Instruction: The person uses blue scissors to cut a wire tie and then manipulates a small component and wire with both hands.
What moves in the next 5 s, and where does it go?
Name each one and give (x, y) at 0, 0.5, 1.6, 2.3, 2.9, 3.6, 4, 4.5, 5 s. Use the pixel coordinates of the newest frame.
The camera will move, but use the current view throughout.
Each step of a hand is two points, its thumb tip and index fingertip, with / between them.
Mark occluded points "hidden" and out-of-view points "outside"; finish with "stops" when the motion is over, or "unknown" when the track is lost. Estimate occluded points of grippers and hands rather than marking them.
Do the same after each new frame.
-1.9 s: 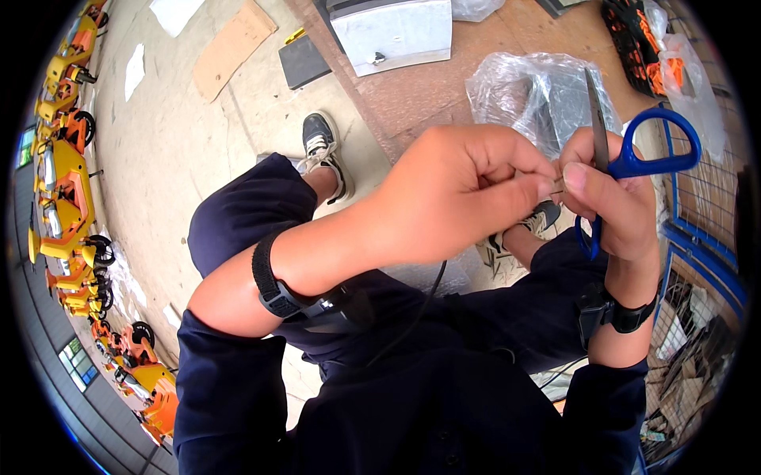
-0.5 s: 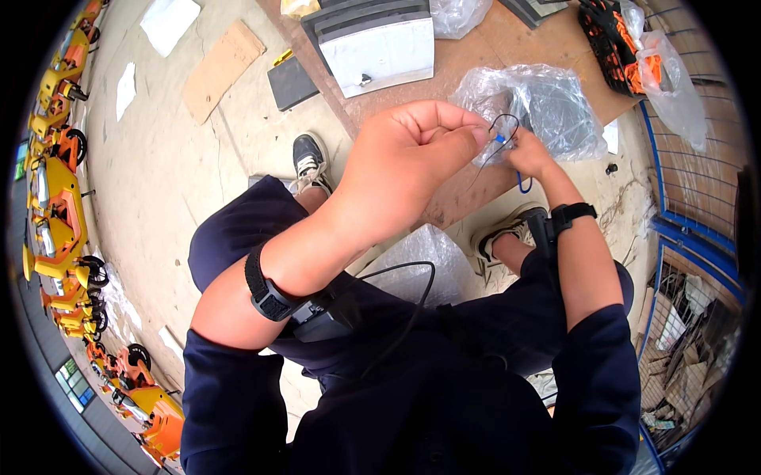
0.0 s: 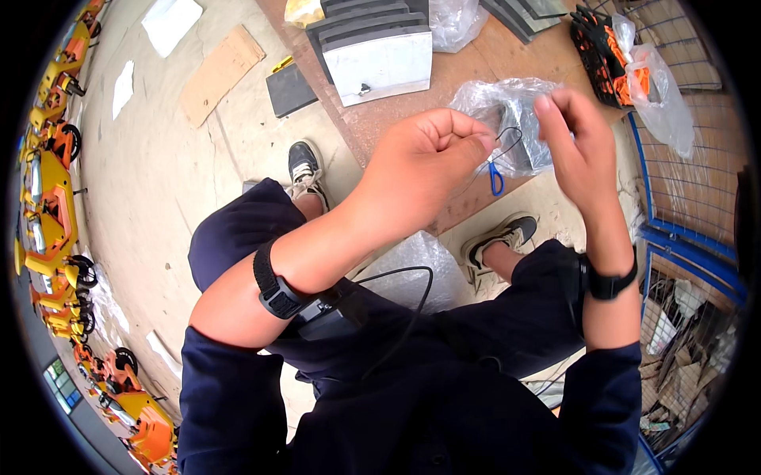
thin black wire tie with small component: (505, 141) (494, 158) (476, 170) (493, 183) (495, 168) (494, 179) (494, 184) (498, 189) (497, 180)
left hand: (493, 140)/(498, 145) (481, 167)/(478, 168) (460, 190)/(462, 183) (481, 181)/(479, 181) (481, 173)/(477, 175) (481, 182)/(480, 190) (478, 185)/(481, 191) (479, 193)/(481, 200) (478, 179)/(483, 187)
right hand: (534, 115)/(536, 110) (492, 180)/(497, 167) (475, 195)/(486, 193) (499, 184)/(514, 197) (505, 182)/(508, 173) (503, 192)/(505, 186) (504, 198)/(507, 192) (506, 197)/(512, 199) (508, 183)/(518, 191)

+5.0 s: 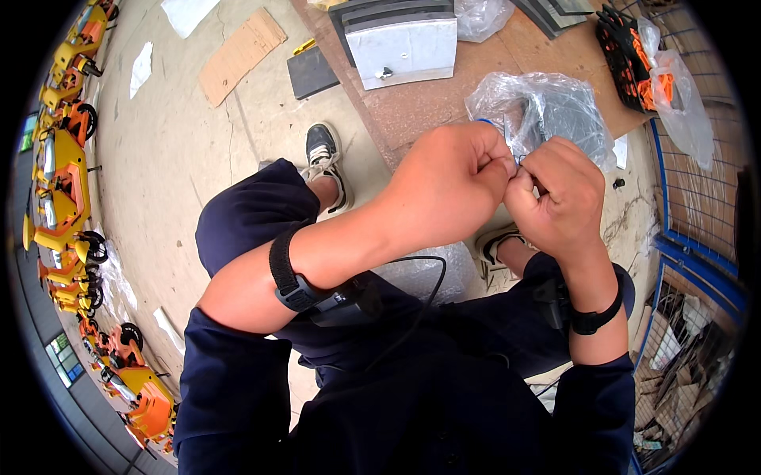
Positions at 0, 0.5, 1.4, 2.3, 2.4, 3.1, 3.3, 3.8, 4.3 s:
thin black wire tie with small component: (517, 169) (517, 163) (514, 131) (530, 142) (530, 141) (528, 157) (522, 165) (507, 188) (500, 193)
left hand: (498, 167)/(502, 175) (497, 163)/(501, 171) (504, 155)/(508, 157) (499, 137)/(512, 127) (499, 136)/(511, 127) (512, 159)/(515, 124) (511, 191)/(505, 171) (494, 198)/(478, 184) (486, 199)/(473, 187)
right hand: (528, 173)/(539, 181) (534, 167)/(546, 176) (512, 151)/(505, 139) (547, 171)/(521, 162) (549, 170)/(522, 161) (532, 169)/(506, 172) (528, 176)/(508, 182) (505, 201)/(496, 205) (505, 201)/(501, 209)

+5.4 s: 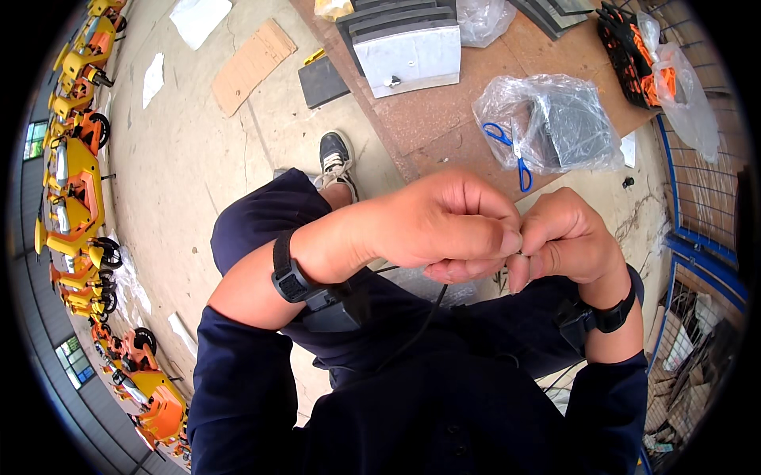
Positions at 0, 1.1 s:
thin black wire tie with small component: (514, 255) (524, 165)
left hand: (511, 241)/(495, 275) (517, 172)/(512, 186)
right hand: (530, 272)/(518, 271) (537, 172)/(534, 164)

